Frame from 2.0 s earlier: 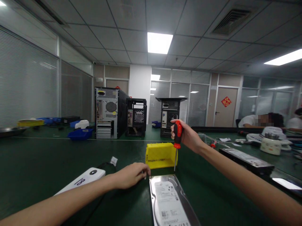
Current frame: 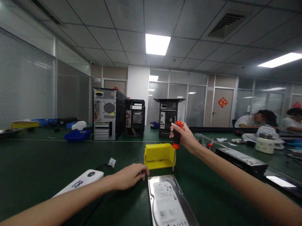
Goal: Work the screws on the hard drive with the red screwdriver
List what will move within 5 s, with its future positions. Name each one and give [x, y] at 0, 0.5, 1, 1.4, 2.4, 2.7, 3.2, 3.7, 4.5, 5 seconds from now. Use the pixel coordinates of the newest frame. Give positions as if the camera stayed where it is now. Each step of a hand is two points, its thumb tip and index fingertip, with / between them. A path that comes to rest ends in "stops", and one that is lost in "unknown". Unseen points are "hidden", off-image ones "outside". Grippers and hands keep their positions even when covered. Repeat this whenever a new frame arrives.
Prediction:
right hand: [174, 125]/[176, 124] [176, 123]/[173, 123] [177, 122]/[173, 125] [177, 122]/[172, 122] [169, 127]/[172, 124] [170, 126]/[171, 125] stops

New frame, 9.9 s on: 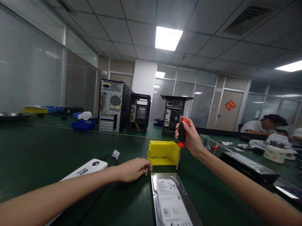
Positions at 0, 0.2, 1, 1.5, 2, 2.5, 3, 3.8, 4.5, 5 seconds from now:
left hand: [149, 172]/[152, 173] [149, 172]/[152, 174] [149, 172]/[152, 173] [149, 172]/[152, 173] [149, 172]/[152, 174] [148, 172]/[152, 174] [148, 172]/[152, 174] [149, 173]/[152, 173] [146, 168]/[150, 166] [145, 169]/[150, 167]
right hand: [185, 123]/[182, 118] [188, 121]/[182, 119] [186, 121]/[179, 121] [185, 119]/[178, 122] [184, 121]/[178, 124] [186, 121]/[178, 119] [183, 122]/[180, 122] [186, 120]/[183, 124] stops

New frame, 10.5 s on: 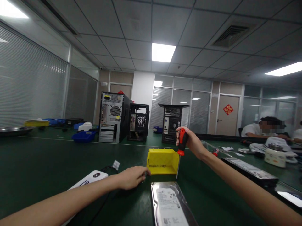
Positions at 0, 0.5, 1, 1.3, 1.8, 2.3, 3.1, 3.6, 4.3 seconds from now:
right hand: [185, 129]/[178, 131] [183, 129]/[179, 130] [179, 132]/[177, 130] [180, 130]/[176, 131] [181, 129]/[174, 131] [182, 128]/[175, 130] [180, 130]/[176, 132] [181, 129]/[175, 131] [178, 132]/[176, 132]

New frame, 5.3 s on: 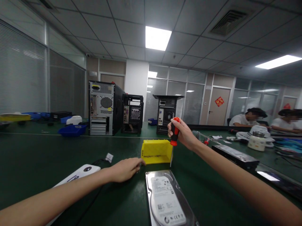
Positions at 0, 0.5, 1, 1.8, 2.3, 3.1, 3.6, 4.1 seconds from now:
right hand: [174, 121]/[173, 123] [175, 121]/[173, 122] [181, 117]/[174, 123] [180, 119]/[173, 121] [180, 119]/[174, 121] [180, 119]/[173, 120] [177, 121]/[175, 123] [173, 125]/[175, 125]

